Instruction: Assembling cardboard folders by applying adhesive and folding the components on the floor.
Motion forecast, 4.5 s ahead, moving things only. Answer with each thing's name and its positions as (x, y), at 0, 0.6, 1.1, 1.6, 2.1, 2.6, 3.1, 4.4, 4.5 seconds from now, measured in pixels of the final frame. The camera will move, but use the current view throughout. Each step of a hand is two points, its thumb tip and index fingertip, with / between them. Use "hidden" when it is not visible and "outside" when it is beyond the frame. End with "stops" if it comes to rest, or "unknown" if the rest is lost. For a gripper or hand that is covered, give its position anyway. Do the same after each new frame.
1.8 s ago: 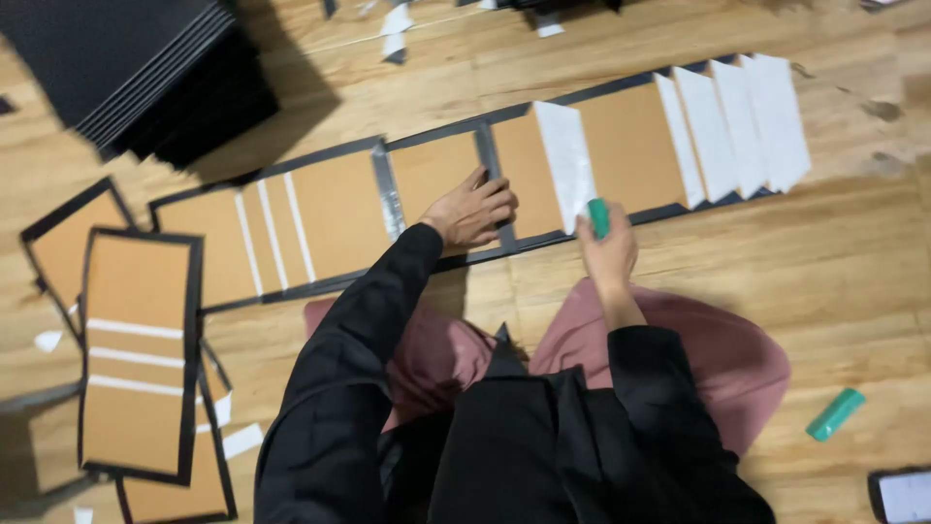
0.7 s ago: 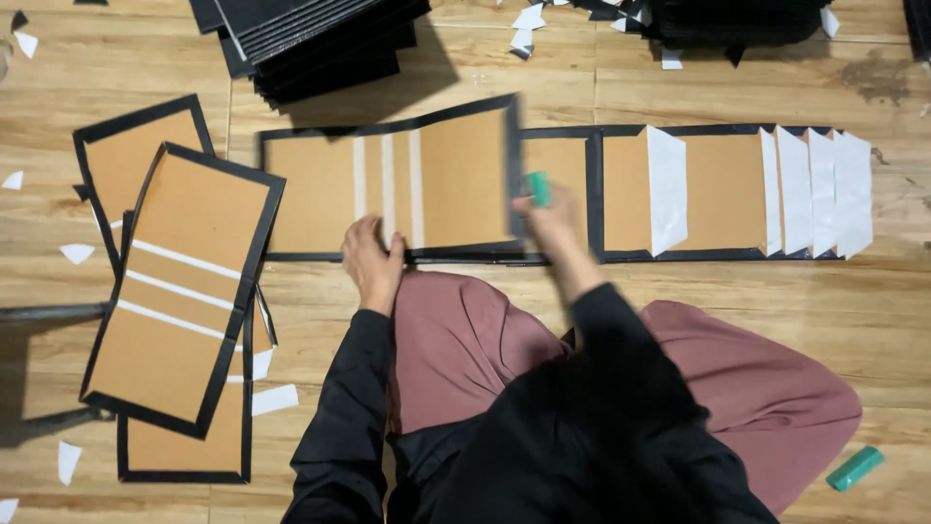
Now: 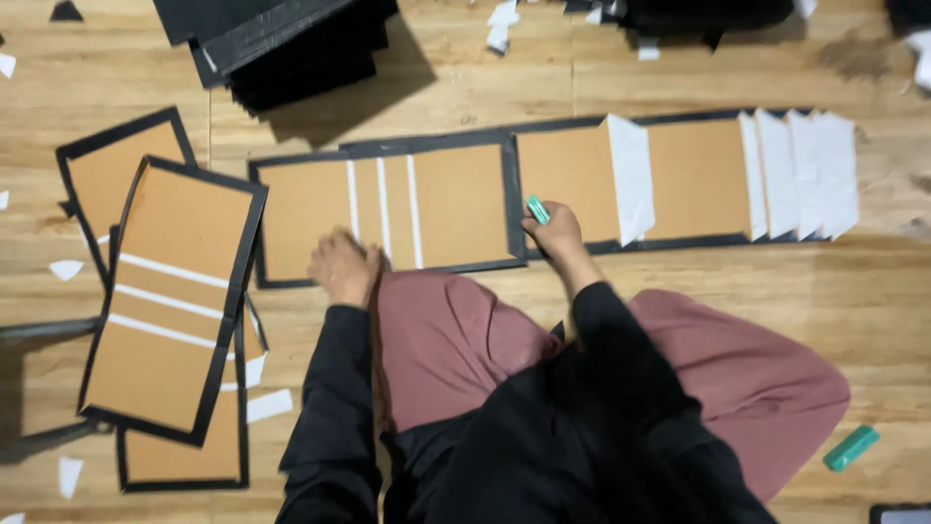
green plastic creasing tool: (538, 211) (648, 220) (651, 220) (676, 170) (620, 158) (625, 229) (591, 132) (546, 219) (560, 207)
black-edged cardboard folder panel: (384, 210) (383, 215) (383, 215) (383, 215) (383, 215) (383, 215) (383, 215) (387, 195) (396, 192)
black-edged cardboard folder panel: (564, 175) (545, 167) (537, 174) (566, 167) (563, 159) stops
left hand: (376, 249)/(345, 237) (583, 195)/(603, 181) (587, 203)/(613, 194) (601, 222)/(628, 195) (595, 217)/(610, 197) (586, 215)/(594, 195) (583, 209)/(591, 185) (376, 270)/(346, 243) (371, 261)/(354, 240)
right hand: (522, 226)/(528, 216) (631, 224)/(647, 224) (638, 217)/(643, 205) (666, 177)/(681, 155) (622, 170)/(627, 158) (618, 242)/(629, 230) (595, 146)/(598, 131) (527, 219)/(534, 225) (533, 209)/(543, 202)

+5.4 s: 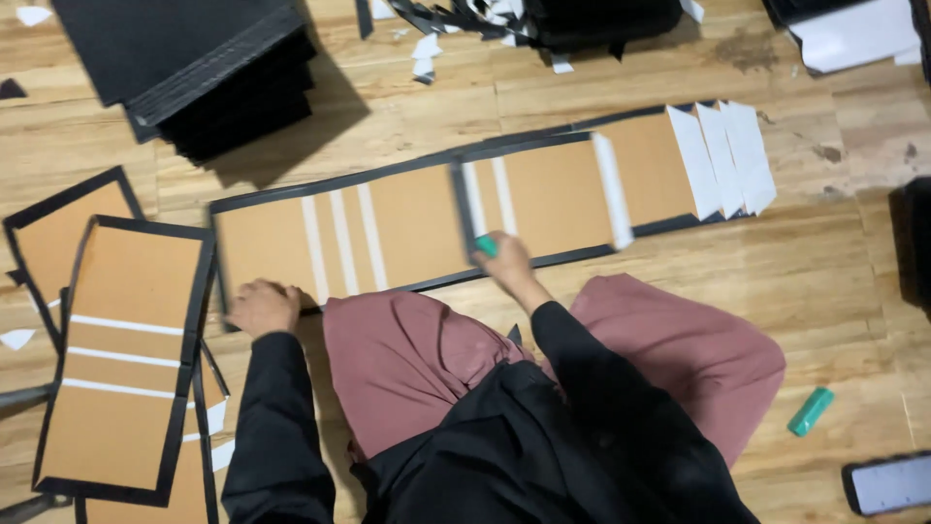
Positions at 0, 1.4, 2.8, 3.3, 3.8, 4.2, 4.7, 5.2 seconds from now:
green plastic creasing tool: (486, 246) (594, 255) (573, 245) (585, 217) (547, 161) (556, 162) (562, 210) (569, 243)
black-edged cardboard folder panel: (545, 201) (509, 205) (502, 192) stops
left hand: (291, 291)/(265, 293) (509, 275)/(514, 238) (539, 269)/(569, 219) (549, 259)/(563, 216) (550, 261)/(562, 217) (552, 261)/(561, 219) (557, 256)/(558, 221) (554, 263)/(568, 210)
right hand: (475, 256)/(485, 240) (573, 249)/(599, 243) (558, 253)/(570, 235) (585, 226)/(589, 210) (545, 174)/(549, 157) (553, 176)/(560, 163) (559, 222)/(563, 209) (561, 249)/(569, 240)

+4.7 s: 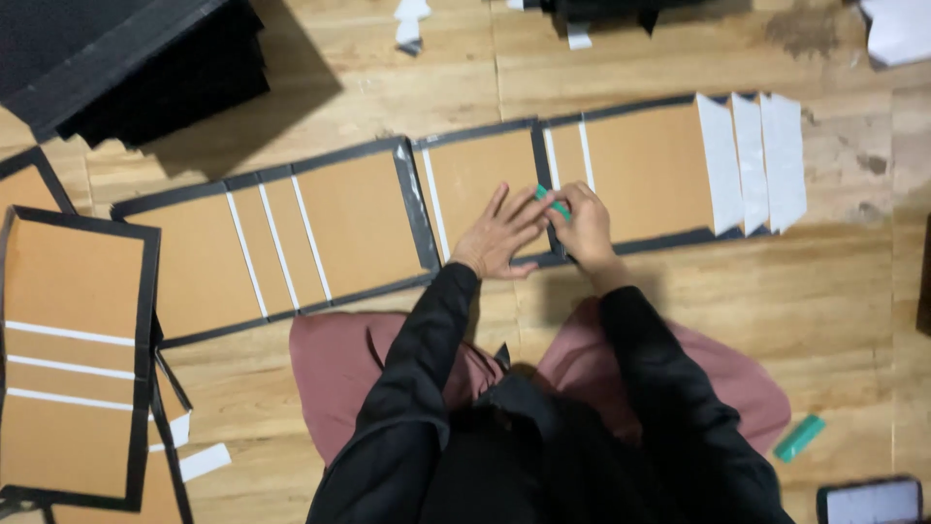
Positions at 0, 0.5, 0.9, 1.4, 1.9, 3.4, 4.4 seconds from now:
green plastic creasing tool: (553, 202) (556, 244) (568, 243) (555, 256) (587, 255) (551, 198) (499, 221)
black-edged cardboard folder panel: (279, 246) (279, 246) (279, 246) (279, 246) (279, 246) (381, 220) (298, 243)
left hand: (538, 263)/(545, 220) (535, 269)/(556, 210) (535, 268)/(554, 212) (533, 269)/(553, 212) (528, 263)/(546, 217) (278, 260)/(248, 255) (168, 275)/(137, 267)
right hand: (548, 215)/(554, 201) (545, 251)/(556, 240) (556, 249)/(571, 239) (550, 259)/(561, 259) (586, 257)/(581, 246) (534, 210)/(553, 200) (470, 228)/(494, 213)

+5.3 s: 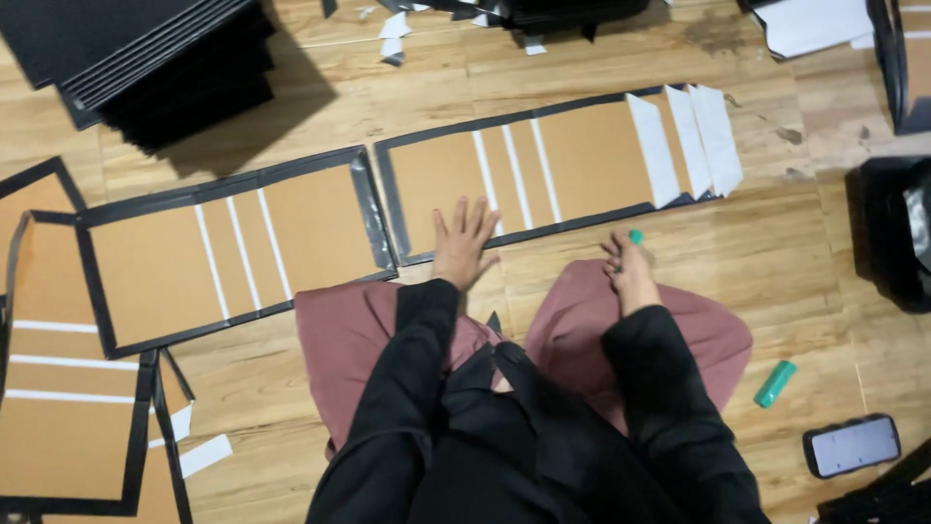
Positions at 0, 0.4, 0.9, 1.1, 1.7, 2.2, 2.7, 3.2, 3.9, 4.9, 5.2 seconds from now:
green plastic creasing tool: (634, 237) (626, 229) (601, 235) (590, 237) (528, 203) (550, 217) (522, 164) (505, 175) (493, 132) (525, 217) (510, 214)
black-edged cardboard folder panel: (516, 176) (518, 170) (480, 186) (433, 191) (383, 203) (377, 204) (374, 198) (372, 200) (372, 200) (390, 214) (350, 217)
left hand: (494, 257)/(497, 213) (481, 228)/(492, 208) (442, 244)/(450, 222) (394, 244)/(401, 225) (470, 218)/(500, 201) (477, 233)/(514, 195) (490, 235)/(501, 192) (484, 224)/(492, 192) (475, 215)/(482, 195) (272, 245)/(251, 246) (211, 239)/(193, 236)
right hand: (618, 231)/(617, 238) (612, 210)/(614, 217) (614, 221)/(616, 221) (591, 214)/(595, 214) (500, 225)/(520, 200) (553, 201)/(539, 201) (515, 172)/(522, 154) (500, 180)/(509, 175) (490, 145)/(496, 130) (508, 228)/(520, 217) (493, 225)/(504, 214)

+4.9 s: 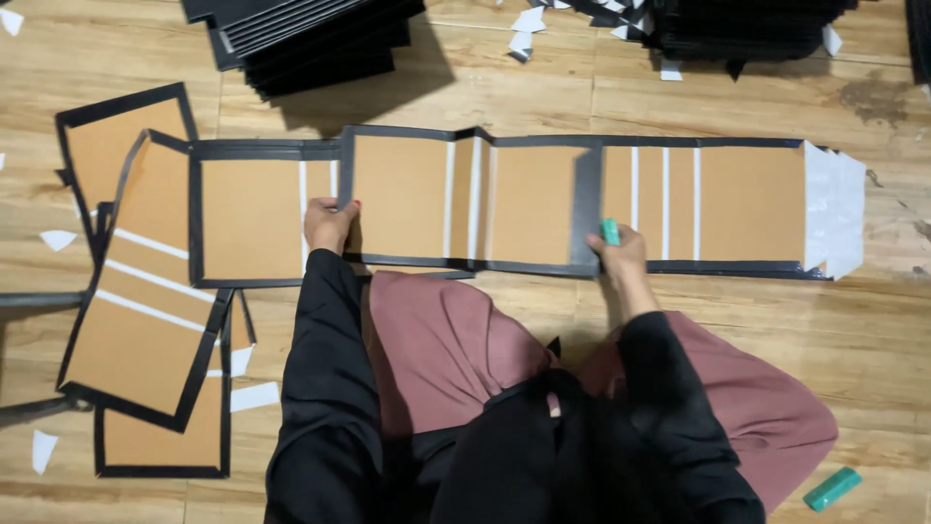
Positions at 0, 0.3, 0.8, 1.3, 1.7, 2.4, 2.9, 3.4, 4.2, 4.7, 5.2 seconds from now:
green plastic creasing tool: (611, 233) (599, 226) (512, 234) (753, 290) (751, 274) (764, 282) (739, 275) (681, 267) (665, 247) (679, 248) (665, 252)
black-edged cardboard folder panel: (473, 201) (436, 196) (320, 225) stops
black-edged cardboard folder panel: (666, 202) (666, 202) (666, 202) (635, 194) (601, 193) (644, 193) (557, 214) (488, 201) (484, 213) (488, 213) (465, 217)
left hand: (354, 207)/(335, 204) (305, 190)/(289, 184) (281, 198)/(217, 166) (575, 267)/(589, 224) (540, 268)/(552, 232) (593, 253)/(616, 239) (502, 261)/(519, 256) (531, 257)/(546, 248) (624, 225)/(649, 220) (630, 227)/(646, 225) (599, 246)/(618, 232)
right hand: (590, 240)/(605, 231) (577, 234)/(591, 225) (491, 241)/(508, 228) (744, 275)/(739, 278) (742, 260)/(744, 266) (753, 259)/(751, 271) (729, 258)/(729, 261) (657, 257)/(673, 252) (647, 246)/(650, 244) (667, 245)/(666, 243) (679, 248)/(664, 237)

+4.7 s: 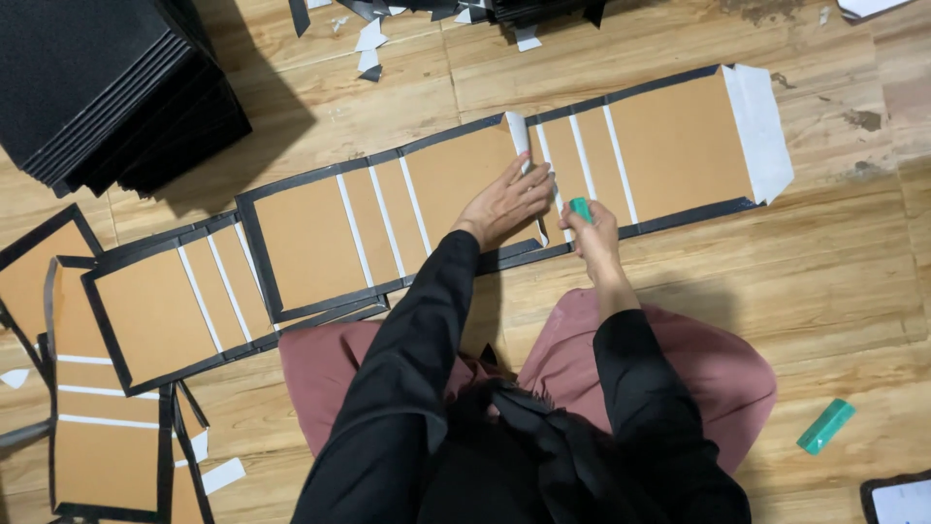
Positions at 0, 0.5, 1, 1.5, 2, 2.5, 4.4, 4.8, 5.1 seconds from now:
green plastic creasing tool: (580, 211) (572, 217) (507, 205) (506, 199) (521, 244) (497, 180) (530, 231) (529, 250) (565, 274)
black-edged cardboard folder panel: (387, 221) (359, 234) (363, 234) (365, 232) (365, 232) (365, 232) (140, 280) (131, 304) (131, 304)
left hand: (528, 201)/(544, 194) (493, 232)/(509, 212) (487, 231)/(490, 220) (482, 221)/(474, 224) (479, 221)/(474, 218) (468, 211)/(484, 184) (198, 273)/(152, 266) (402, 233)/(381, 199) (510, 254)/(505, 211)
right hand: (565, 212)/(568, 209) (582, 211)/(569, 200) (497, 208)/(504, 196) (496, 204)/(509, 191) (509, 253)/(526, 240) (497, 190)/(504, 175) (511, 240)/(521, 235) (511, 261)/(529, 253) (540, 272)/(553, 266)

